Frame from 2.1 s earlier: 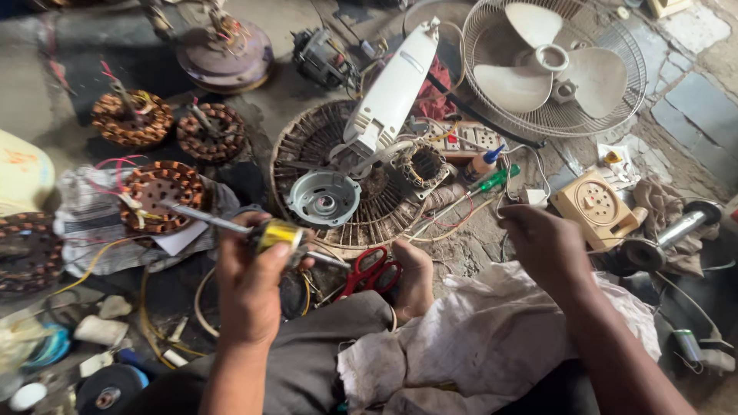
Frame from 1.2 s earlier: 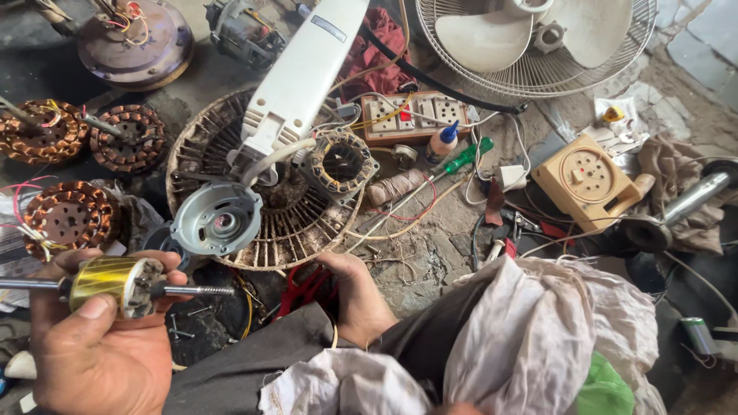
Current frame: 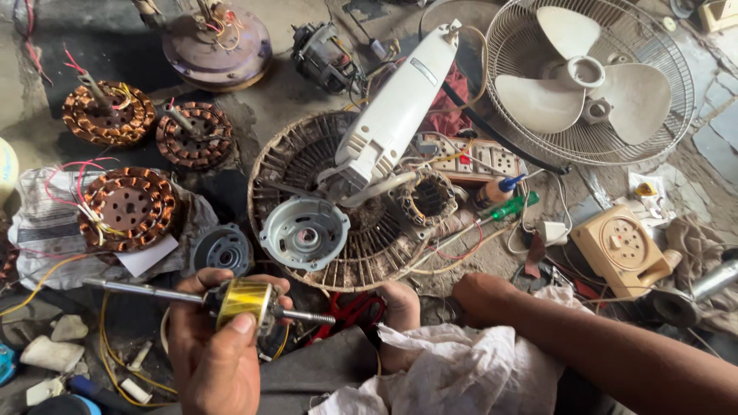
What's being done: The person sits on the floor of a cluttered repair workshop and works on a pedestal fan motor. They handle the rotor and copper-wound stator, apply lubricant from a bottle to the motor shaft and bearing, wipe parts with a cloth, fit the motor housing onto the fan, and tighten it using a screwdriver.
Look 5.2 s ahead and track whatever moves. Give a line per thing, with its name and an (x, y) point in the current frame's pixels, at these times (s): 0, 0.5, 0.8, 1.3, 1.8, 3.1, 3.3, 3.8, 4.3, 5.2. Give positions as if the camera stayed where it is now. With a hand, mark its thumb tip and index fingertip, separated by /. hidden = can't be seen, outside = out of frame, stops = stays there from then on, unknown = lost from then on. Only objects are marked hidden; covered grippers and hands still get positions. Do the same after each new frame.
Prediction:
yellow rotor with steel shaft: (246, 304) (232, 321) (212, 340) (248, 285) (310, 295) (300, 298) (300, 299) (309, 308) (202, 272) (345, 308)
white cloth rag: (467, 369) (467, 369) (467, 369) (467, 369) (467, 369) (467, 369) (467, 369) (467, 369) (500, 325) (494, 396)
left hand: (244, 317)/(227, 270) (231, 335)/(210, 282) (229, 343)/(210, 287) (253, 301)/(226, 268) (278, 353)/(274, 281) (274, 349)/(266, 278) (279, 350)/(270, 279) (303, 350)/(287, 282) (169, 266)/(199, 249) (372, 317)/(353, 293)
right hand: (463, 315)/(467, 305) (475, 317)/(474, 313) (475, 330)/(478, 320) (470, 276)/(485, 271) (411, 309)/(412, 283) (374, 306)/(380, 285) (375, 311)/(381, 289) (365, 331)/(366, 293) (443, 366)/(433, 352) (452, 299)/(449, 268)

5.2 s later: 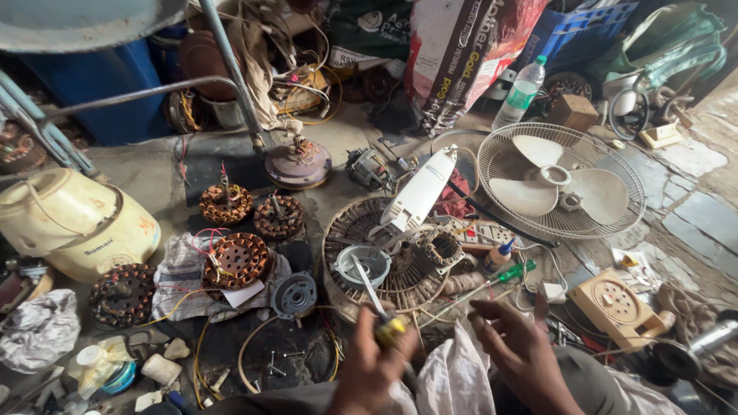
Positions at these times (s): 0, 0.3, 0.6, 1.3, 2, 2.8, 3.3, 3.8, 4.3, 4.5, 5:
yellow rotor with steel shaft: (390, 329) (416, 367) (413, 367) hidden hidden hidden hidden hidden hidden hidden hidden
square fan motor stator: (443, 248) (443, 248) (443, 248) (439, 246) (440, 253) (433, 303) (434, 292) (428, 277) (426, 272) (408, 247) (364, 265)
left hand: (410, 332)/(394, 320) (440, 372)/(405, 338) (431, 390)/(401, 335) (393, 400)/(381, 367) (354, 281)/(350, 286) (326, 281)/(326, 284) (315, 289)/(311, 285) (281, 288)/(276, 285) (353, 271)/(347, 264) (364, 283)/(354, 260) (362, 278)/(356, 255)
right hand: (470, 332)/(467, 311) (433, 364)/(412, 349) (427, 369)/(415, 368) (442, 244)/(447, 244) (444, 259)/(439, 261) (449, 319)/(438, 308) (452, 302)/(444, 297) (444, 286)/(438, 284) (450, 277)/(437, 264) (439, 248)/(433, 245) (395, 292)/(400, 269)

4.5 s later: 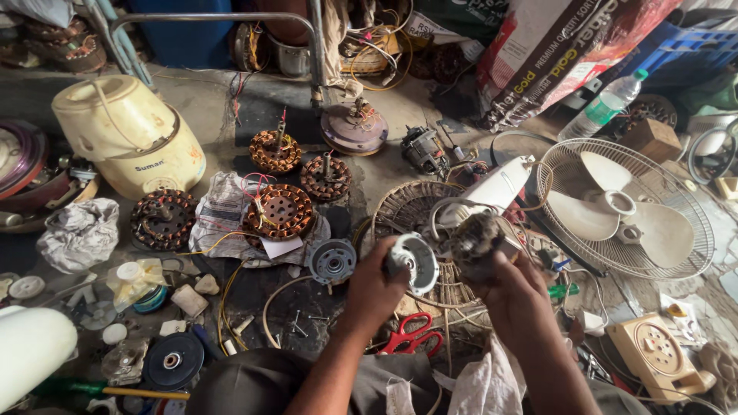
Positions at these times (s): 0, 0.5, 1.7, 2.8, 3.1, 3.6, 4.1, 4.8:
square fan motor stator: (481, 244) (431, 252) (463, 260) (444, 266) (446, 283) (439, 281) (416, 254) (412, 259)
light silver motor end cover: (413, 263) (403, 250) (405, 260) (384, 265) stops
left hand: (407, 269)/(401, 242) (408, 263)/(405, 238) (408, 259)/(407, 252) (402, 259)/(437, 251) (412, 262)/(454, 257) (413, 255)/(450, 250) (392, 235)/(428, 223) (378, 246)/(383, 236)
right hand: (499, 252)/(487, 247) (439, 286)/(449, 263) (511, 264)/(465, 246) (486, 236)/(444, 254) (498, 253)/(511, 247) (491, 230)/(491, 220) (424, 343)/(422, 338) (349, 277)/(355, 281)

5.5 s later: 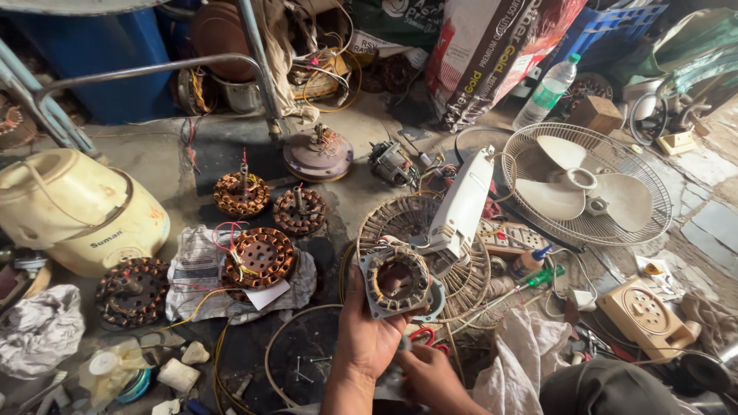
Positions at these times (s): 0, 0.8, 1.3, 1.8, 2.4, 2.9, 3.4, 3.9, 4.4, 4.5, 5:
white cloth rag: (521, 357) (521, 357) (521, 357) (521, 357) (539, 374) (514, 357) (509, 365) (539, 361) (513, 369) (510, 366) (517, 374)
square fan motor stator: (395, 280) (438, 309) (418, 279) (415, 291) (426, 291) (464, 321) (459, 310) (473, 313) (475, 324) (469, 318) (456, 302)
blue-grey motor housing with gearbox: (400, 349) (686, 405) (568, 298) (498, 289) stops
left hand: (351, 271)/(393, 257) (387, 285)/(430, 273) (376, 248)/(416, 242) (366, 261)/(413, 254) (376, 259)/(421, 256) (452, 292)/(462, 275) (455, 312)/(453, 274) (509, 353)/(464, 278) (519, 359)/(470, 285) (505, 340)/(463, 285) (425, 293)/(438, 271)
right hand: (397, 353)/(396, 359) (680, 366)/(684, 357) (593, 306)/(574, 301) (503, 297)/(502, 299) (589, 306)/(574, 309) (464, 377)/(481, 362) (539, 306)/(506, 304) (559, 337)/(551, 325) (495, 329)/(498, 311) (496, 332)/(499, 326) (552, 357)/(530, 345)

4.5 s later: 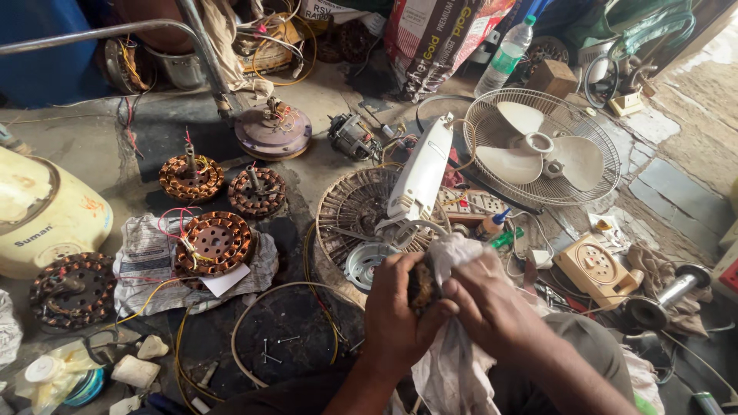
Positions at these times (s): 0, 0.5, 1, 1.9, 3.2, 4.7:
white cloth rag: (458, 329) (467, 335) (450, 336) (484, 338) (453, 336) (453, 336)
square fan motor stator: (424, 286) (412, 271) (417, 284) (379, 265) (386, 266) (419, 259)
blue-grey motor housing with gearbox: (458, 256) (458, 256) (458, 256) (458, 256) (576, 270) (309, 323)
left hand: (457, 304)/(419, 254) (380, 265)/(394, 243) (375, 261)/(410, 252) (320, 246)/(367, 240) (329, 245)/(376, 236) (369, 234)/(402, 231)
right hand: (453, 297)/(457, 291) (506, 316)/(487, 306) (422, 332)/(424, 311) (570, 298)/(566, 299) (601, 256)/(575, 249) (314, 333)/(337, 295)

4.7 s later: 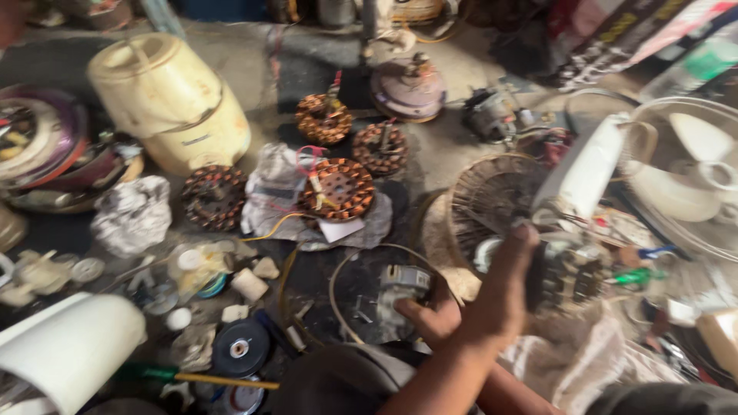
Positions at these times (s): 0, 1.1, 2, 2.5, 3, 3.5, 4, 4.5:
square fan motor stator: (567, 274) (537, 303) (404, 345) (548, 239) (538, 224) (512, 234) (485, 250) (500, 267)
blue-grey motor housing with gearbox: (401, 294) (567, 340) (444, 371) (492, 267) (499, 267) (489, 269) (508, 281) (541, 301)
left hand: (515, 229)/(549, 236) (520, 264)/(542, 260) (658, 242)/(610, 218) (678, 209)/(626, 195) (633, 194)/(592, 187) (566, 216)/(559, 205) (483, 214)/(493, 217) (480, 226)/(491, 227)
right hand: (398, 303)/(427, 274) (590, 331)/(549, 320) (464, 354)/(427, 332) (525, 259)/(489, 239) (536, 255)/(495, 234) (517, 258)/(483, 243) (545, 260)/(509, 246) (568, 287)/(524, 239)

